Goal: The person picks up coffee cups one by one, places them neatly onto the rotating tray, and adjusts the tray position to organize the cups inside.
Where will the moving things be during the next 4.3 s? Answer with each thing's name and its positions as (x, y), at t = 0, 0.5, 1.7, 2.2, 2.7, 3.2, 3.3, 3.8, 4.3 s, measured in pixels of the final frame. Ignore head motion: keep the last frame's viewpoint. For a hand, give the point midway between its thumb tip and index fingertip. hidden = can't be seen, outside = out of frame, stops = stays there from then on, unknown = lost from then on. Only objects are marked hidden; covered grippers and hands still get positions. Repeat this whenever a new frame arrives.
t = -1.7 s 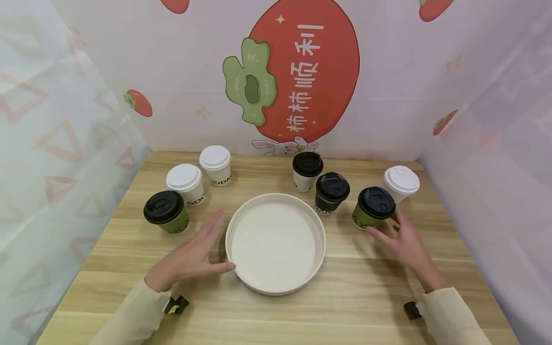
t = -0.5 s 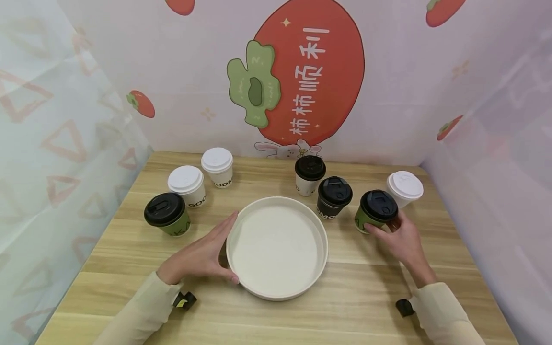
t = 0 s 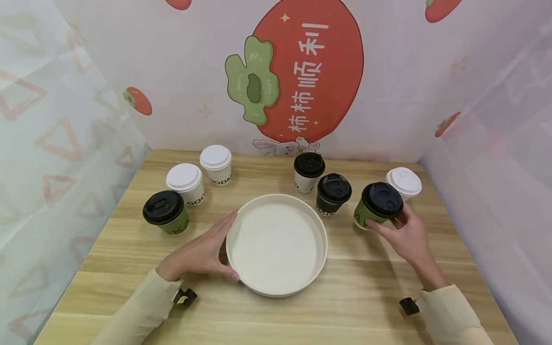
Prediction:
green cup with black lid: (378, 205) (352, 204) (245, 240) (242, 244) stops
right hand: (377, 211) (350, 211) (245, 245) (244, 249) (256, 243) (315, 217) (325, 215) (347, 206) (336, 200)

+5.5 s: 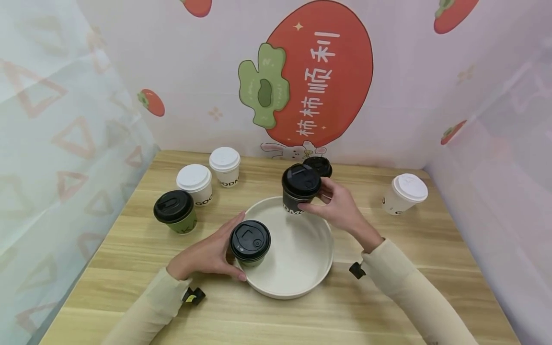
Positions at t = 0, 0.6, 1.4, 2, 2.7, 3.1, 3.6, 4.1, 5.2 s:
black cup with black lid: (299, 188) (269, 205) (264, 209) stops
white cup with black lid: (319, 172) (319, 172) (319, 172) (319, 172) (319, 172) (317, 177) (316, 176) (318, 172) (304, 207)
right hand: (304, 194) (274, 209) (270, 215) (299, 202) (332, 189) (323, 182) (319, 178) (321, 174) (310, 210)

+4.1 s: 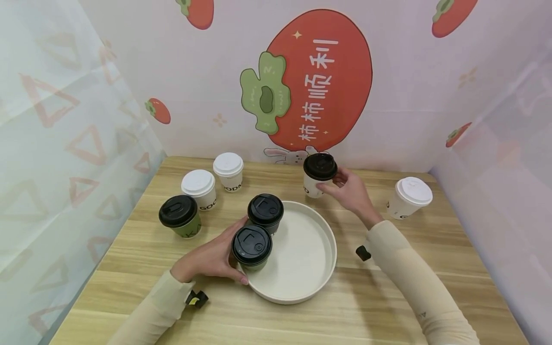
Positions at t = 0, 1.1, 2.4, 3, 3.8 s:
white cup with black lid: (318, 175) (304, 211) stops
right hand: (322, 178) (311, 214) (306, 216) (306, 214) (372, 216)

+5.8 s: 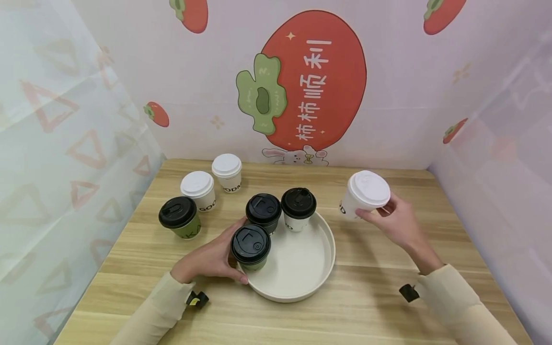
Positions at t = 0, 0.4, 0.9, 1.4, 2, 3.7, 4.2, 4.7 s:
white cup with white lid: (364, 196) (340, 213) (327, 228) (325, 235) (321, 237) (320, 249) stops
right hand: (364, 201) (341, 217) (328, 232) (326, 240) (322, 241) (311, 217) (318, 217) (326, 217)

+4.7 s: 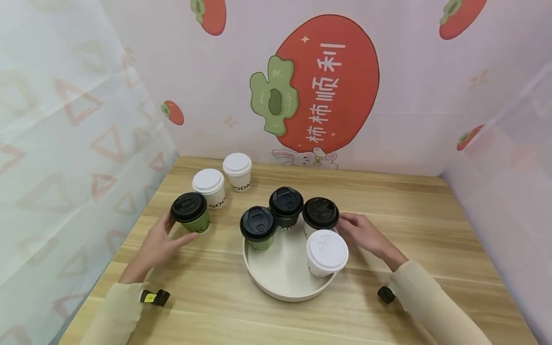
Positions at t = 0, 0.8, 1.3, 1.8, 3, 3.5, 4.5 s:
green cup with black lid: (191, 213) (194, 212) (192, 216) (197, 215) (260, 228) (272, 233) (276, 234)
left hand: (185, 219) (195, 213) (193, 218) (198, 219) (261, 232) (271, 237) (273, 241)
right hand: (334, 219) (325, 218) (335, 227) (323, 210) (336, 231) stops

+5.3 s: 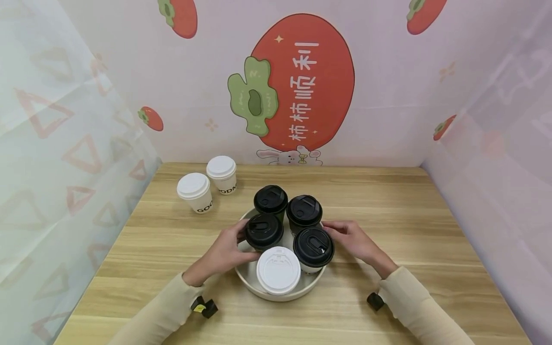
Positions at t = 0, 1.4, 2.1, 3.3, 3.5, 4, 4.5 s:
left hand: (261, 241) (266, 234) (269, 235) (180, 217) (176, 208) (192, 195) (199, 193)

